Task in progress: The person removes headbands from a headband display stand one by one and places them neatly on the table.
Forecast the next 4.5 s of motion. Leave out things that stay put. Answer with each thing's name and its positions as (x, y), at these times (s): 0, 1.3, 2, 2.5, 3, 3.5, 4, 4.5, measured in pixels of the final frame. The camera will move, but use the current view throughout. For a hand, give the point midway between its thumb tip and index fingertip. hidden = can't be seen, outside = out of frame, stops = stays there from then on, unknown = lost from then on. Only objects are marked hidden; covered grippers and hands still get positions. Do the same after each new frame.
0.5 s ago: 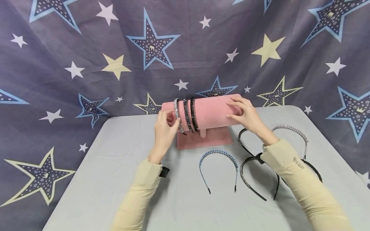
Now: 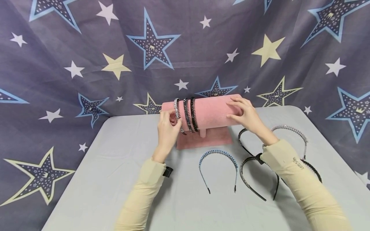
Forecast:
black headband with silver rhinestones: (177, 114) (176, 114) (164, 116) (159, 116) (150, 120) (149, 128) (156, 141) (163, 153)
left hand: (175, 115) (172, 114) (161, 117) (153, 118) (140, 122) (133, 128) (137, 137) (145, 145)

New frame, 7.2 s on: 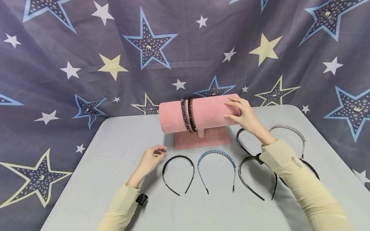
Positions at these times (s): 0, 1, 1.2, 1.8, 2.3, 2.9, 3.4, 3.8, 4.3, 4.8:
black headband with dark blue beads: (184, 116) (184, 116) (184, 116) (184, 116) (184, 115) (185, 115) (181, 114) (173, 114) (165, 115) (161, 116)
left hand: (164, 150) (175, 131) (177, 129) (182, 126) (183, 124) (182, 123) (178, 123) (171, 124) (162, 124) (156, 125)

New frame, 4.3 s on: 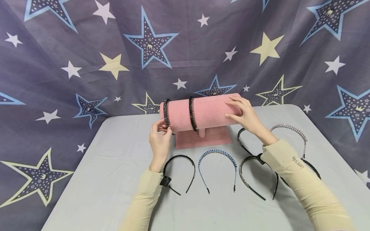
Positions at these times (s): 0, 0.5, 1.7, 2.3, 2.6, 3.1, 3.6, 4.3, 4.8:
black headband with dark blue beads: (166, 115) (162, 116) (149, 118) (146, 121) (145, 124) (147, 131) (148, 135) (150, 138) (151, 140)
left hand: (163, 124) (157, 124) (137, 126) (131, 128) (128, 128) (128, 131) (129, 134) (131, 136) (132, 137)

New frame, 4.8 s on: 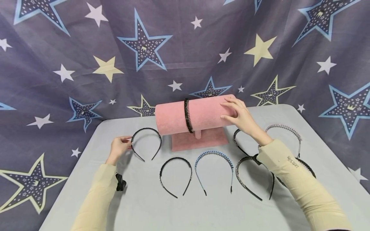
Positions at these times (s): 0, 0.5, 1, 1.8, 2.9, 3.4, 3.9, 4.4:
left hand: (128, 140) (129, 141) (130, 142) (134, 135) (157, 130) (175, 127) (184, 125) (186, 123)

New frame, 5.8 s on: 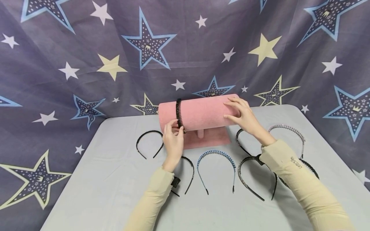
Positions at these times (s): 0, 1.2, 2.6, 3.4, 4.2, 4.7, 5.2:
black toothed headband with brown beads: (179, 115) (161, 117) (136, 126) (134, 135) (137, 156) (139, 169) hidden
left hand: (176, 123) (158, 126) (125, 133) (114, 135) (119, 146) (123, 156) unknown

